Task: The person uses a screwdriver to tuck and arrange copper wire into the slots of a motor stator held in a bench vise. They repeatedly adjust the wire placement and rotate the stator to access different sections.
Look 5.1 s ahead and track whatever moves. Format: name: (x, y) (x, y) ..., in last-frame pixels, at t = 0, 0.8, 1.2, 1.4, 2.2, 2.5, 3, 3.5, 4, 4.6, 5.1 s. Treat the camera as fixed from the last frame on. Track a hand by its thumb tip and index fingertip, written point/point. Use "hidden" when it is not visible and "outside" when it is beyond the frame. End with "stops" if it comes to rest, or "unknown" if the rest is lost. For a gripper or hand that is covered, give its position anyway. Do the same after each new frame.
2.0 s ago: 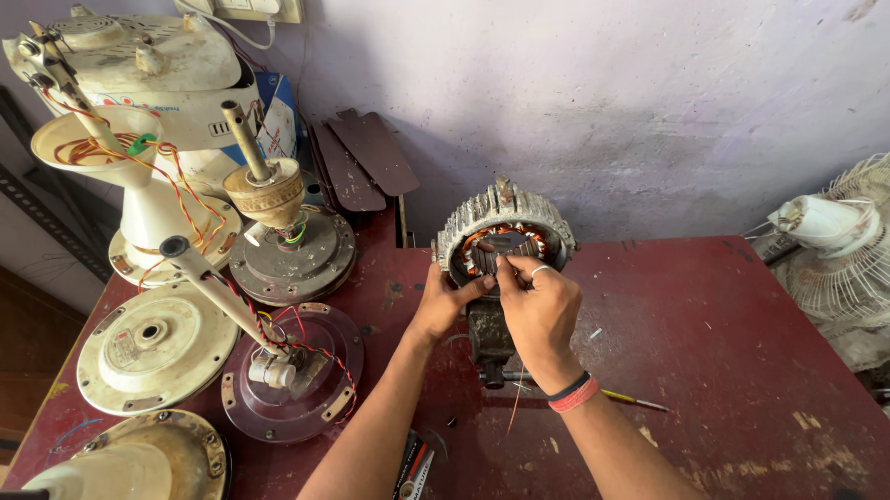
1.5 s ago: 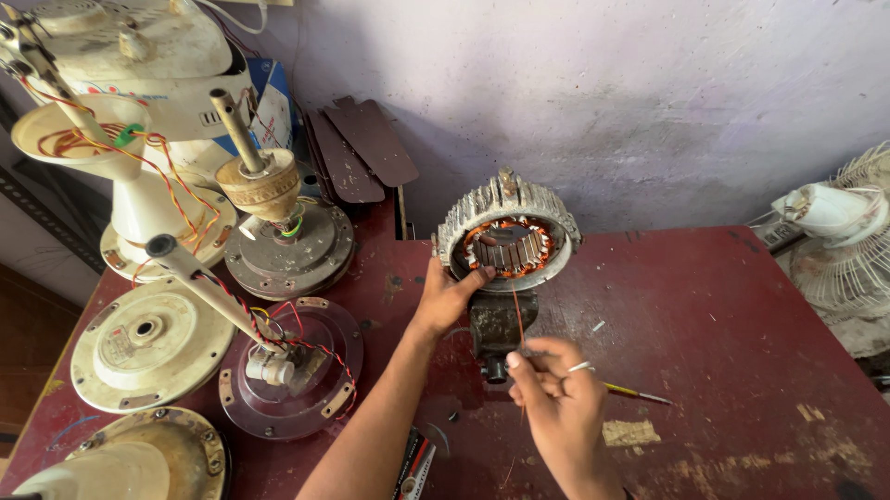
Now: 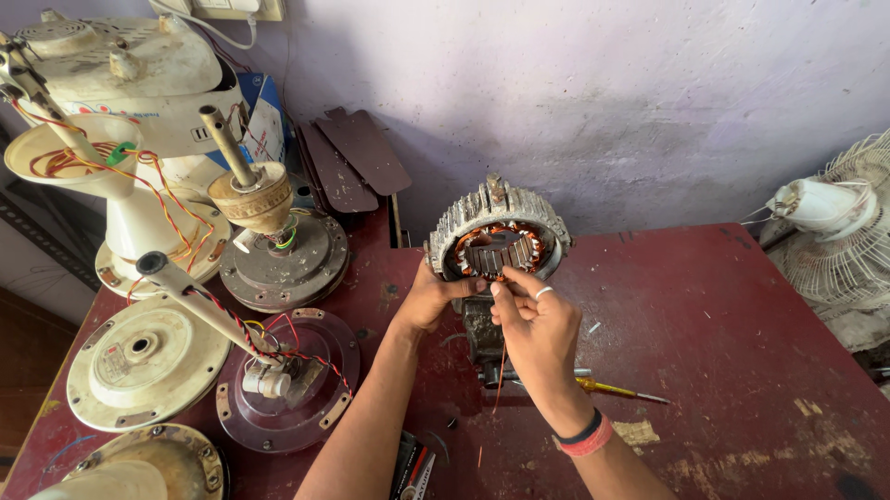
thin copper wire strand: (501, 378) (514, 400) (510, 397) (512, 400) (505, 377) (491, 367) (519, 403) (524, 417) (518, 422) (523, 418) (502, 334)
right hand: (496, 288)/(503, 270) (512, 312)/(514, 295) (506, 307)/(510, 291) (507, 311)/(510, 294) (514, 321)/(513, 295) (493, 328)/(488, 310) (519, 322)/(521, 311) (519, 340)/(520, 327) (515, 358)/(516, 343) (525, 383)/(524, 369) (540, 434)/(528, 412)

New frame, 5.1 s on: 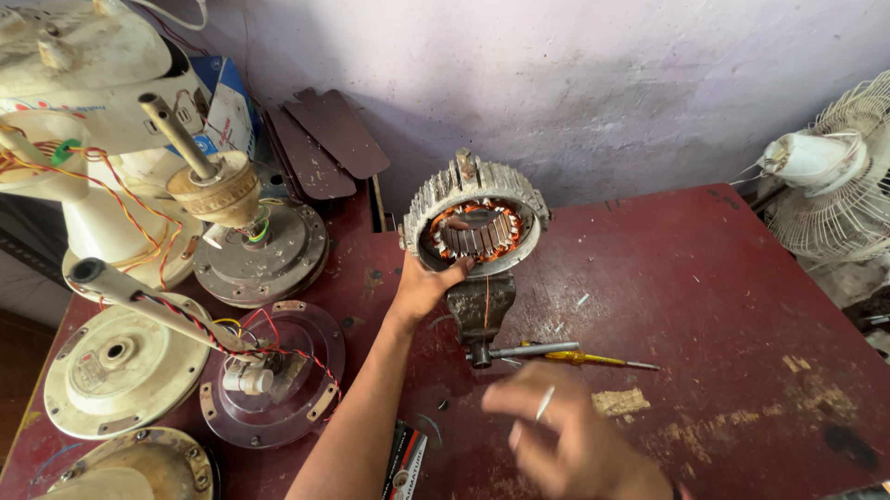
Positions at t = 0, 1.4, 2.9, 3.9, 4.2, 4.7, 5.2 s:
yellow-handled screwdriver: (580, 357) (580, 357) (737, 310) (516, 334) (497, 326) (489, 316) (496, 341)
right hand: (519, 412)/(506, 391) (472, 269)/(480, 223) (697, 363)/(690, 343) (501, 315)/(500, 303) (493, 307)/(489, 296) (488, 297)/(483, 282) (495, 313)/(491, 303)

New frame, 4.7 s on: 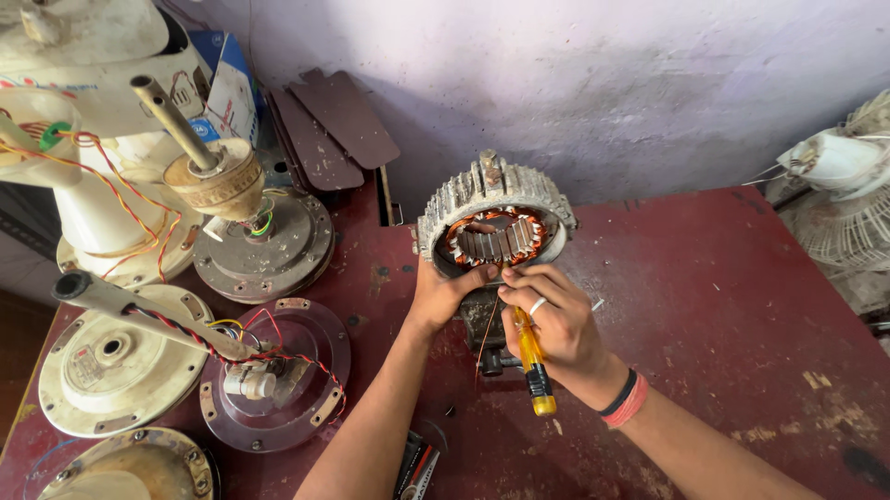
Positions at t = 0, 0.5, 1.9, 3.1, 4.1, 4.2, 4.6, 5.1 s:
yellow-handled screwdriver: (530, 350) (537, 371) (581, 381) (592, 382) (616, 342) (616, 336) (662, 352) (578, 380)
right hand: (510, 309)/(507, 294) (518, 327)/(516, 318) (537, 325)/(538, 321) (534, 330)/(536, 318) (539, 297)/(548, 286) (542, 293)/(551, 282) (566, 298)/(576, 286) (523, 329)/(526, 316)

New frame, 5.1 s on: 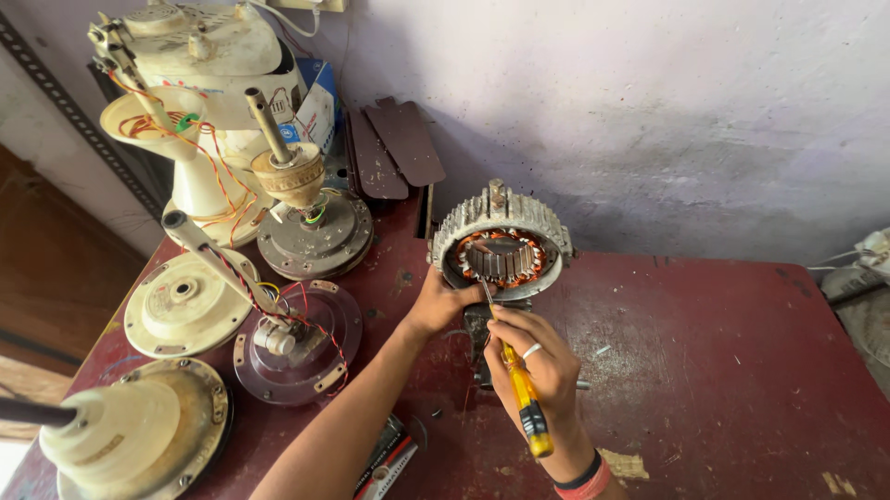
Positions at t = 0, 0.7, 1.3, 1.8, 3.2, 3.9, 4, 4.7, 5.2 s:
yellow-handled screwdriver: (519, 381) (472, 356) (498, 383) (547, 351) (527, 303) (514, 407) (537, 403) (547, 358) (522, 267)
right hand: (494, 334)/(495, 321) (462, 311)/(462, 303) (479, 331)/(477, 327) (506, 317)/(502, 309) (494, 303)/(492, 298) (495, 350)/(493, 349) (507, 346)/(505, 347) (503, 316)/(502, 318) (493, 269)/(498, 282)

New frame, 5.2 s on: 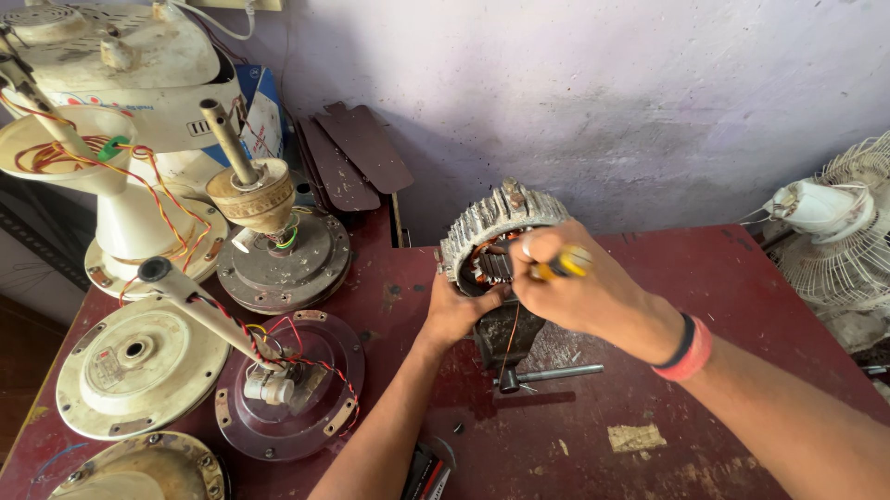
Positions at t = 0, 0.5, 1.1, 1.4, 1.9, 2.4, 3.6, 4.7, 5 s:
yellow-handled screwdriver: (556, 267) (606, 391) (594, 391) (578, 380) (567, 373) (560, 364) (803, 236) (536, 143) (533, 144)
right hand: (524, 273)/(535, 284) (557, 338)/(559, 342) (551, 336)/(551, 336) (543, 328)/(543, 329) (536, 316)/(535, 318) (534, 314)/(534, 312) (720, 202)/(722, 189) (515, 192)/(519, 195) (515, 192)/(519, 194)

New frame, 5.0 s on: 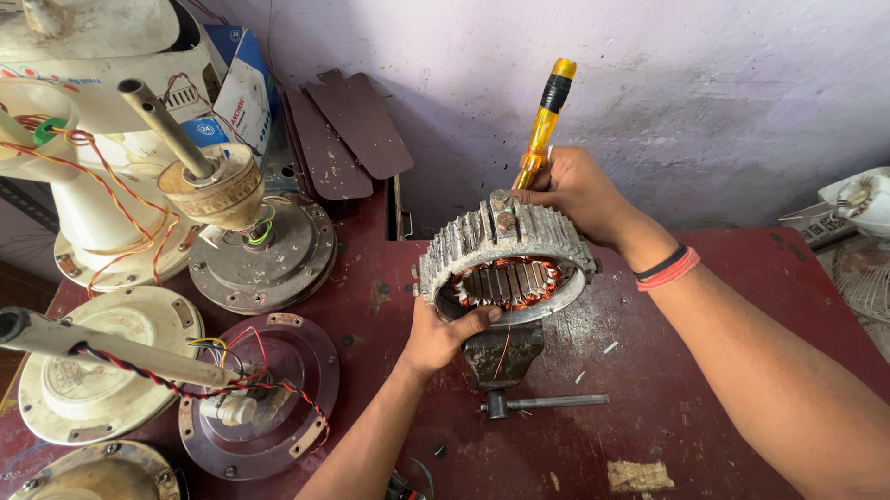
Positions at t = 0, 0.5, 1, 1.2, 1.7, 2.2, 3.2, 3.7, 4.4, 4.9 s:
yellow-handled screwdriver: (540, 136) (497, 141) (486, 172) (487, 186) (512, 130) (510, 134) (679, 194) (645, 396) hidden hidden
left hand: (493, 316)/(482, 271) (495, 316)/(486, 272) (496, 317)/(487, 271) (497, 316)/(486, 269) (497, 319)/(489, 271) (498, 318)/(490, 271) (499, 316)/(487, 265) (492, 320)/(477, 260) (507, 423)/(478, 402) (514, 385)/(483, 381)
right hand: (513, 195)/(518, 197) (484, 208)/(495, 196) (478, 207)/(481, 211) (477, 206)/(480, 210) (492, 194)/(501, 190) (494, 198)/(501, 193) (637, 201)/(636, 207) (647, 427)/(655, 429) (529, 318)/(533, 243) (503, 316)/(507, 267)

